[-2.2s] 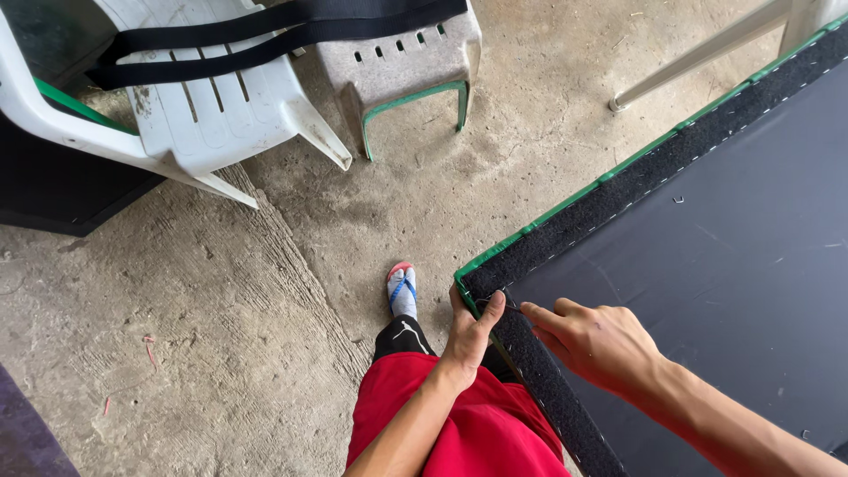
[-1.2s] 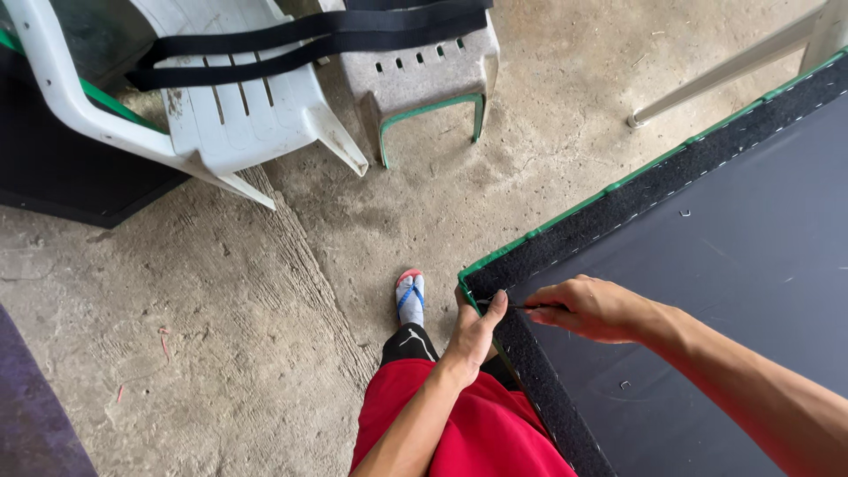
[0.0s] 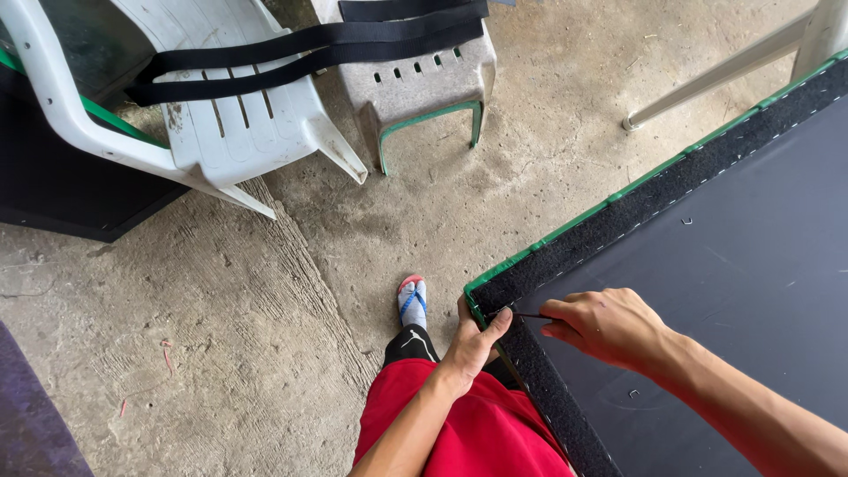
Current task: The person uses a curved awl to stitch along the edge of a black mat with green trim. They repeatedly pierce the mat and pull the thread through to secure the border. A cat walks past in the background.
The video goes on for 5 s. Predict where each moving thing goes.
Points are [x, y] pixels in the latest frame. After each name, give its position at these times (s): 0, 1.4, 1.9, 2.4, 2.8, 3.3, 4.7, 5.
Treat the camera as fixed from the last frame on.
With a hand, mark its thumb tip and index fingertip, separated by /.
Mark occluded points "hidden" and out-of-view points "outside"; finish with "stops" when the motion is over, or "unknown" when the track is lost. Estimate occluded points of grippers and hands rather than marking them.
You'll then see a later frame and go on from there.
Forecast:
curved metal awl with black handle: [543, 318] [529, 287] [497, 326] [497, 322] [501, 322] [522, 302] [519, 309] [512, 312]
left hand: [509, 312]/[482, 286] [442, 287]/[482, 285] [463, 296]/[462, 268] [490, 305]/[470, 269] [493, 304]/[477, 272] [500, 288]/[481, 271] [498, 299]/[486, 273] [493, 301]/[473, 266]
right hand: [543, 332]/[546, 313] [531, 297]/[537, 286] [506, 352]/[495, 312] [506, 349]/[497, 311] [505, 355]/[497, 312] [521, 313]/[501, 291] [522, 327]/[520, 301] [529, 341]/[521, 301]

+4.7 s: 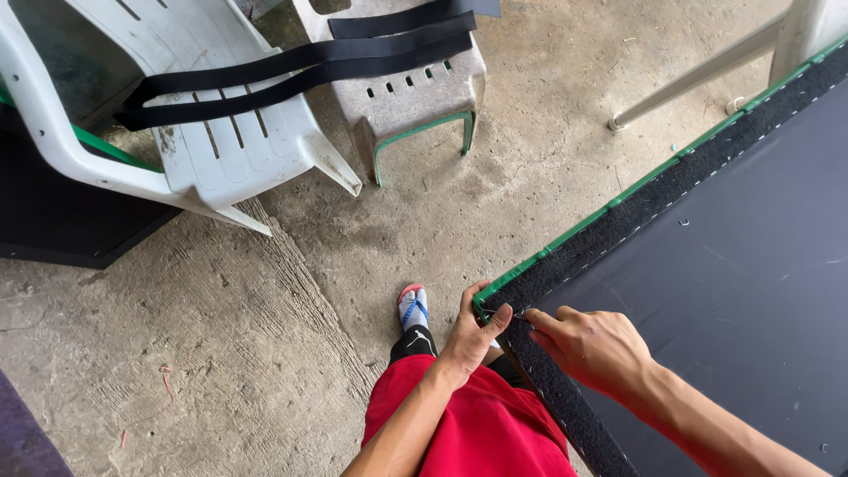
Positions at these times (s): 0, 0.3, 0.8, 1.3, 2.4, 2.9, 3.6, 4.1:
curved metal awl with black handle: [529, 319] [522, 322] [519, 329] [504, 331] [498, 319] [503, 325] [508, 324] [507, 333]
left hand: [507, 310]/[492, 284] [503, 313]/[478, 277] [467, 309]/[475, 295] [465, 296]/[478, 280] [474, 292]/[480, 286] [481, 289]/[477, 284] [471, 291]/[474, 283] [486, 294]/[477, 285]
right hand: [533, 337]/[528, 311] [541, 350]/[529, 311] [526, 363]/[529, 325] [516, 364]/[518, 323] [516, 365]/[507, 315] [522, 369]/[515, 320] [523, 370]/[520, 317] [520, 377]/[518, 326]

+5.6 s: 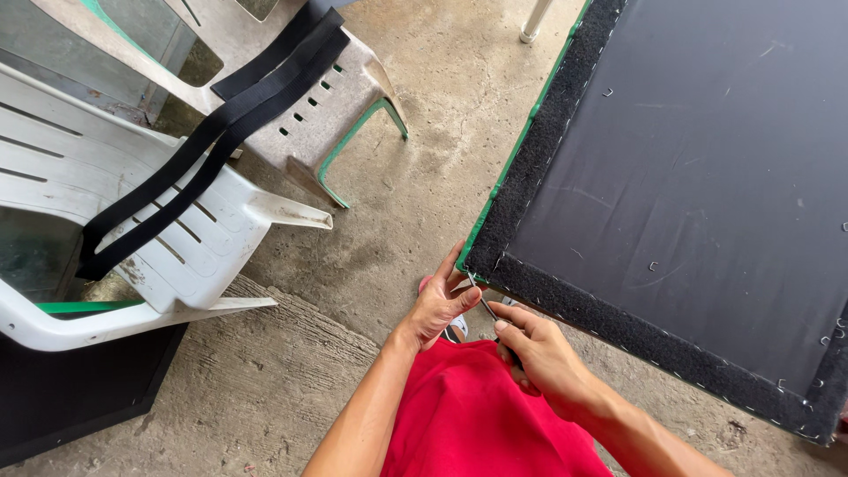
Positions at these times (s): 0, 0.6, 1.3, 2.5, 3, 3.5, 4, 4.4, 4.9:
curved metal awl with black handle: [498, 322] [501, 310] [500, 329] [500, 326] [478, 321] [489, 328] [540, 304] [522, 298] [508, 290]
left hand: [481, 296]/[464, 241] [472, 283]/[455, 252] [459, 280]/[458, 265] [478, 290]/[465, 243] [477, 285]/[469, 248] [474, 291]/[462, 245] [466, 272]/[467, 241] [472, 263]/[466, 244] [472, 260]/[467, 244]
right hand: [501, 324]/[489, 303] [503, 323]/[497, 299] [498, 339]/[491, 312] [500, 320]/[486, 298] [474, 327]/[473, 320] [494, 324]/[475, 324] [552, 296]/[519, 300] [529, 319]/[524, 289] [517, 314]/[513, 278]

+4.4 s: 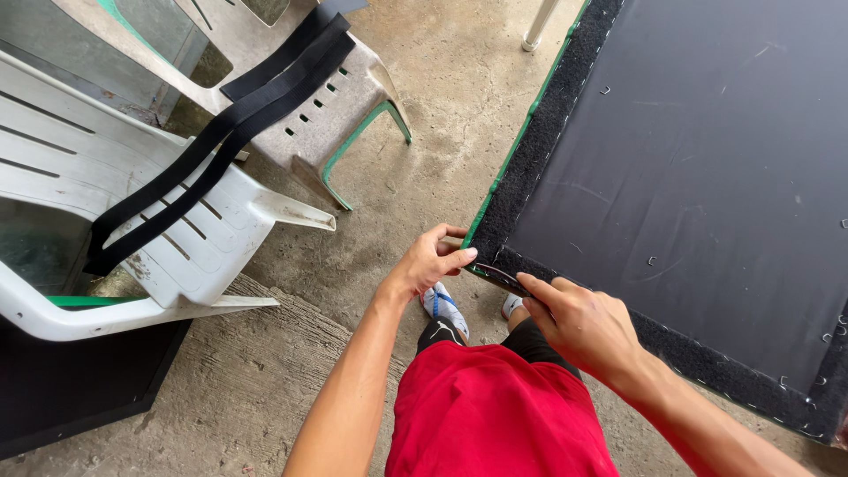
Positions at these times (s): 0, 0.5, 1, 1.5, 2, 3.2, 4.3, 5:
curved metal awl with black handle: [522, 285] [509, 278] [507, 268] [508, 267] [513, 253] [534, 249] [500, 254] [496, 249]
left hand: [473, 252]/[468, 235] [473, 249]/[468, 235] [474, 244]/[470, 233] [474, 240]/[471, 234] [499, 256]/[473, 234] [508, 245]/[478, 235] [492, 244]/[477, 225] [489, 239]/[471, 219]
right hand: [529, 305]/[524, 276] [517, 301]/[514, 266] [515, 301]/[516, 258] [538, 296]/[518, 255] [528, 285]/[539, 266] [538, 259]/[538, 248] [518, 272]/[505, 254] [509, 271]/[500, 248]

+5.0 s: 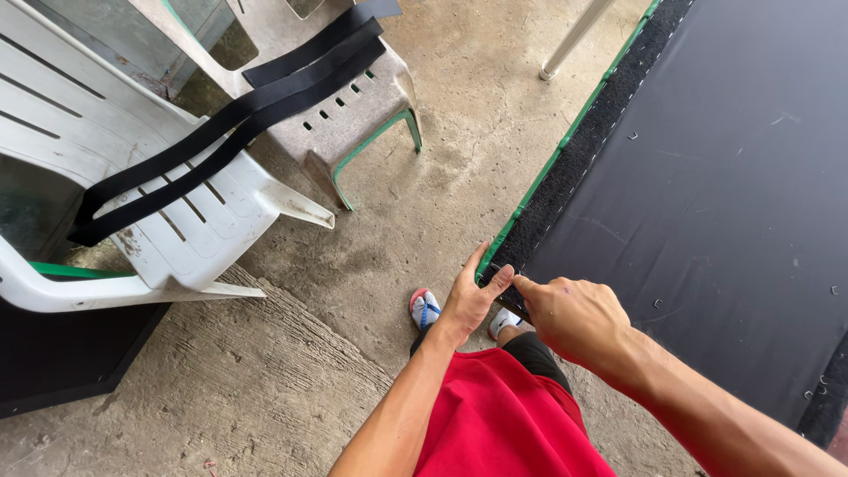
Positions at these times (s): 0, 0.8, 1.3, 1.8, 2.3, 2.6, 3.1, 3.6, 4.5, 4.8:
curved metal awl with black handle: [518, 281] [515, 287] [519, 285] [511, 289] [510, 282] [513, 300] [542, 275] [541, 273] [540, 298] [535, 298]
left hand: [512, 269]/[491, 244] [509, 269]/[497, 245] [511, 271]/[497, 247] [503, 269]/[497, 247] [502, 264]/[492, 244] [501, 268]/[490, 245] [471, 259]/[487, 249] [481, 263]/[486, 252] [514, 281]/[491, 240] [524, 286]/[503, 241]
right hand: [530, 305]/[521, 280] [520, 316]/[517, 281] [532, 312]/[525, 287] [516, 305]/[507, 278] [507, 302]/[505, 276] [516, 304]/[513, 295] [536, 281]/[558, 279] [539, 274]/[552, 271] [551, 336]/[547, 294] [542, 339]/[538, 295]

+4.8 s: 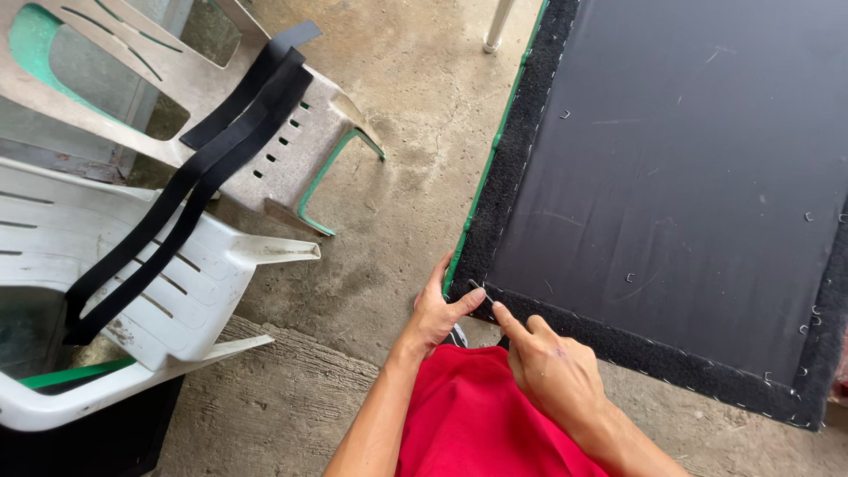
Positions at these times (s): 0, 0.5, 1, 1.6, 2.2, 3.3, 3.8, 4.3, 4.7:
curved metal awl with black handle: [496, 305] [486, 306] [499, 328] [535, 309] [518, 292] [510, 284] [497, 307] [490, 295] [490, 354]
left hand: [483, 295]/[457, 250] [481, 293]/[472, 264] [450, 275]/[454, 255] [473, 301]/[453, 256] [444, 278]/[445, 257] [440, 282]/[444, 264] [447, 282]/[444, 265] [446, 281]/[443, 264] [444, 278]/[433, 261]
right hand: [512, 344]/[498, 301] [512, 348]/[491, 305] [501, 337]/[502, 326] [539, 319]/[542, 304] [518, 294]/[523, 290] [515, 287]/[510, 285] [519, 316]/[524, 311] [501, 296]/[500, 286] [521, 365]/[511, 353]

